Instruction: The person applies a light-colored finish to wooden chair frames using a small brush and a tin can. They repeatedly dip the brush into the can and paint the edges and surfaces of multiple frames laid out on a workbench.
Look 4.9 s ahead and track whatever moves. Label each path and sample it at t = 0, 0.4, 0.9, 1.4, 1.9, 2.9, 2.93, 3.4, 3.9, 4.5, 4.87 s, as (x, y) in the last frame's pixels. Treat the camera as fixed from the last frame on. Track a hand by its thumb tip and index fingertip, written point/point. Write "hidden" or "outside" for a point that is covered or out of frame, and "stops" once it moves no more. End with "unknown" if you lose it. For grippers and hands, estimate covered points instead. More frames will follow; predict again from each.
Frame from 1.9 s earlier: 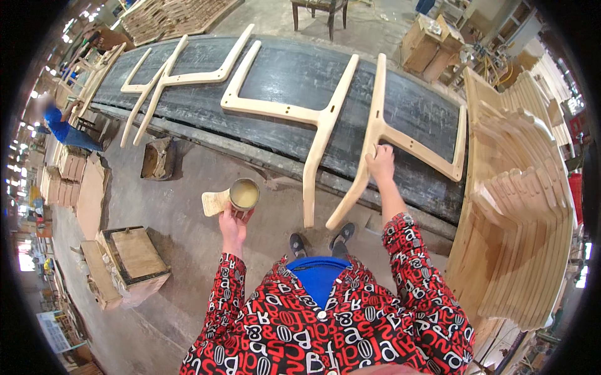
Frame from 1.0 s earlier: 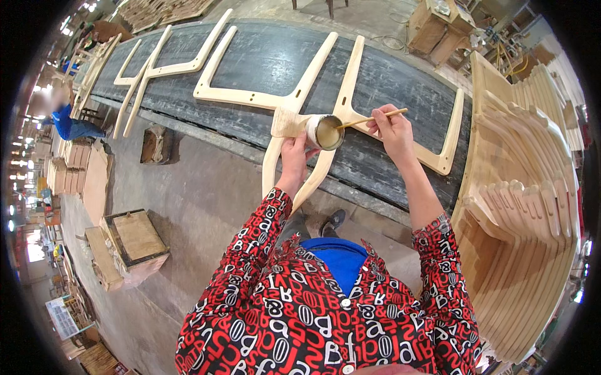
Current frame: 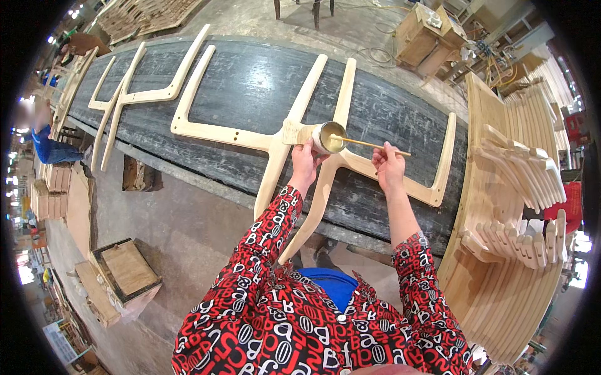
tin can with wooden handle: (328, 138) (311, 149) (305, 165) (300, 165) (304, 162) (363, 158) (364, 158) (348, 163) (335, 173) stops
thin wooden brush: (370, 145) (367, 129) (352, 130) (347, 126) (365, 127) (402, 168) (401, 169) (408, 163) (390, 162) (387, 157) (384, 158)
left hand: (310, 136)/(317, 133) (294, 151)/(298, 146) (285, 168)/(290, 162) (281, 169)/(286, 164) (287, 164)/(293, 160) (344, 155)/(349, 149) (347, 155)/(352, 150) (333, 162)/(335, 156) (316, 175)/(319, 170) (315, 176)/(320, 172) (315, 172)/(319, 167)
right hand: (389, 141)/(386, 147) (369, 123)/(372, 129) (347, 126)/(352, 128) (346, 125)/(349, 124) (371, 126)/(369, 125) (414, 166)/(412, 168) (414, 167)/(412, 170) (416, 156)/(416, 163) (387, 159)/(392, 162) (385, 155)/(390, 157) (383, 157)/(387, 155)

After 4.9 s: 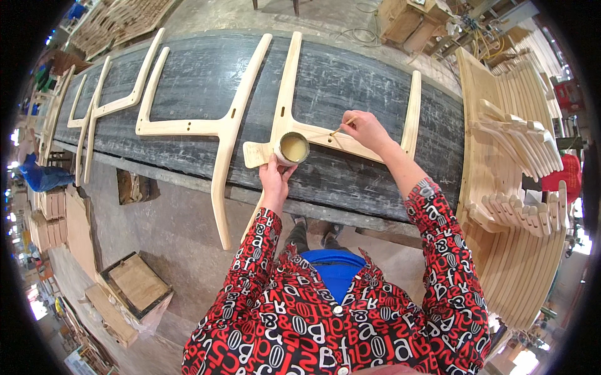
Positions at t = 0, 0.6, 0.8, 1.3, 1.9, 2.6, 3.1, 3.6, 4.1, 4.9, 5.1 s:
tin can with wooden handle: (292, 149) (288, 154) (290, 156) (295, 161) (311, 150) (384, 148) (382, 153) (362, 163) (358, 166) stops
thin wooden brush: (344, 126) (365, 143) (363, 147) (341, 135) (371, 137) (425, 159) (437, 159) (421, 159) (422, 148) (416, 157) (412, 160)
left hand: (273, 154)/(277, 148) (270, 159)/(275, 153) (271, 161)/(276, 155) (276, 166)/(282, 162) (294, 152)/(296, 148) (368, 146)/(371, 141) (369, 151)/(370, 147) (347, 165)/(349, 159) (344, 168)/(345, 162) stops
right hand: (343, 125)/(347, 122) (376, 142)/(374, 142) (373, 145)/(371, 145) (341, 135)/(344, 134) (382, 130)/(380, 133) (436, 159)/(434, 158) (448, 154)/(445, 160) (421, 154)/(425, 158) (422, 144)/(425, 148) (417, 152)/(421, 155) (411, 156)/(415, 158)

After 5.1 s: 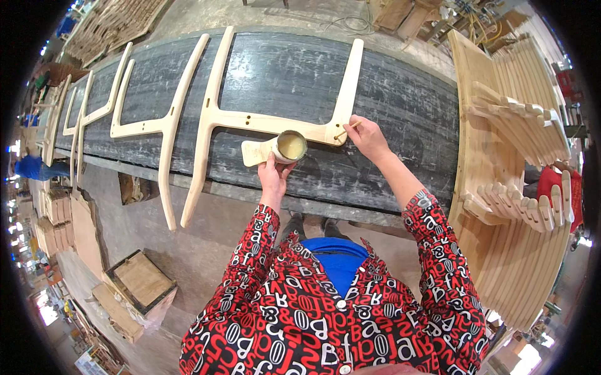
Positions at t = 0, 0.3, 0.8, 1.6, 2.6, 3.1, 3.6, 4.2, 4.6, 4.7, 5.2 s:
tin can with wooden handle: (289, 147) (288, 148) (295, 142) (361, 151) (361, 167) (317, 181) (264, 243) (301, 214) (299, 232) (305, 232) (342, 215)
thin wooden brush: (348, 130) (348, 132) (372, 133) (403, 140) (444, 183) hidden hidden (497, 208) (453, 288) (450, 289) hidden
wooden chair side frame: hidden hidden hidden hidden (571, 167) hidden (571, 153) (560, 129) (453, 129) (431, 130) (388, 154)
left hand: (269, 153)/(274, 146) (269, 153)/(272, 146) (277, 143)/(279, 138) (343, 136)/(348, 135) (354, 149)/(358, 147) (305, 175)/(316, 168) (254, 247)/(263, 237) (284, 212)/(288, 202) (286, 227)/(291, 221) (292, 227)/(297, 221) (330, 208)/(333, 202)
right hand: (344, 125)/(353, 127) (348, 131)/(353, 131) (377, 132)/(378, 133) (400, 139)/(395, 142) (450, 186)/(450, 185) (557, 120)/(558, 124) (553, 117)/(549, 121) (535, 180)/(531, 179) (466, 272)/(469, 257) (458, 274)/(460, 258) (487, 234)/(487, 231)

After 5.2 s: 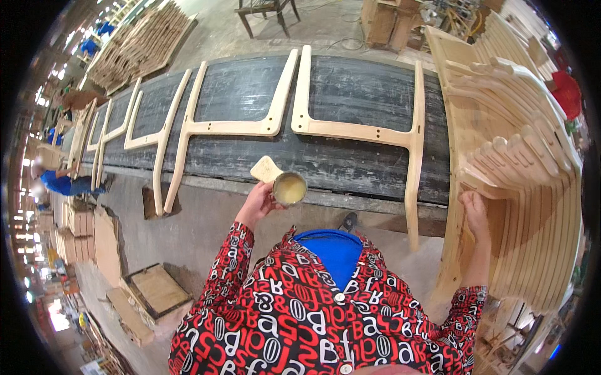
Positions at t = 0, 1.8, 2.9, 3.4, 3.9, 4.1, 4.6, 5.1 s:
tin can with wooden handle: (288, 188) (285, 122) (263, 153) (262, 157) (265, 158) (264, 159) (277, 141) (325, 130)
thin wooden brush: hidden (319, 112) (302, 104) (300, 104) (295, 117) (293, 117) (321, 114) (364, 126)
left hand: (273, 181)/(279, 177) (270, 123)/(276, 121) (246, 159)/(251, 155) (246, 162)/(250, 158) (248, 163)/(254, 160) (248, 165)/(253, 161) (262, 144)/(265, 141) (309, 129)/(314, 126)
right hand: (462, 196)/(463, 195) (327, 104)/(328, 109) (297, 105)/(303, 105) (296, 104)/(302, 105) (289, 116)/(296, 117) (290, 117)/(295, 117) (320, 113)/(320, 114) (372, 122)/(370, 125)

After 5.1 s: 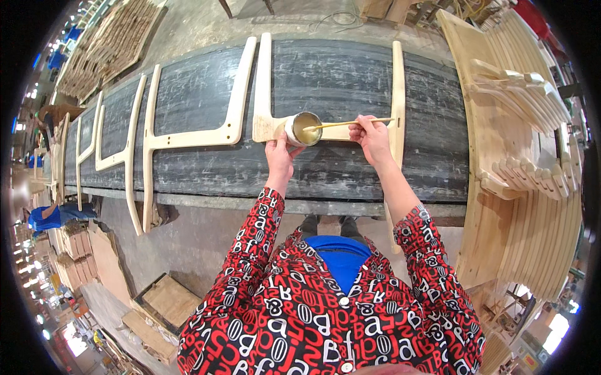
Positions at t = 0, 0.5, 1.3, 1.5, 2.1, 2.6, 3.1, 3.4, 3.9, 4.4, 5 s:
tin can with wooden handle: (303, 129) (341, 127) (300, 146) (298, 148) (297, 151) (308, 157) (350, 142) (373, 134) (389, 121) (359, 136) (348, 149)
thin wooden brush: (350, 123) (381, 132) (369, 124) (370, 119) (362, 119) (375, 120) (394, 132) (416, 133) (422, 128) (419, 113) (408, 113)
left hand: (283, 130)/(289, 126) (322, 125)/(326, 121) (281, 150)/(285, 145) (280, 152)/(283, 146) (280, 155)/(282, 148) (292, 161)/(295, 155) (333, 142)/(333, 137) (356, 134)/(358, 129) (373, 120)/(374, 117) (344, 139)/(345, 134) (331, 156)/(333, 149)
right hand: (360, 116)/(358, 120) (393, 124)/(388, 129) (366, 121)/(372, 123) (367, 116)/(373, 119) (358, 118)/(365, 118) (378, 122)/(376, 121) (396, 126)/(394, 130) (426, 126)/(423, 129) (432, 122)/(429, 128) (418, 108)/(421, 113) (403, 112)/(408, 113)

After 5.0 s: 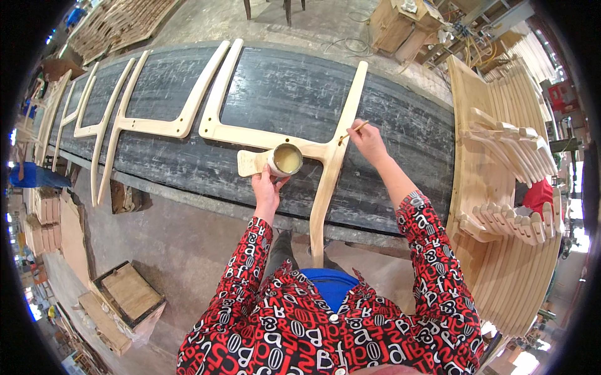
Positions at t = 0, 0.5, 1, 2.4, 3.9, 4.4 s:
tin can with wooden handle: (285, 160) (278, 165) (281, 171) (295, 186) (249, 225) (281, 219)
thin wooden brush: (354, 130) (349, 128) (352, 131) hidden (450, 234) (399, 180)
wooden chair side frame: hidden hidden hidden (548, 209) (481, 201) (428, 182)
left hand: (265, 164)/(269, 159) (260, 169)/(264, 163) (262, 175)/(268, 169) (279, 194)/(282, 189) (236, 234)/(237, 225) (268, 226)/(269, 216)
right hand: (348, 129)/(354, 131) (343, 128)/(347, 129) (352, 132)/(351, 132) (558, 213)/(555, 209) (491, 200)/(488, 180) (402, 187)/(403, 183)

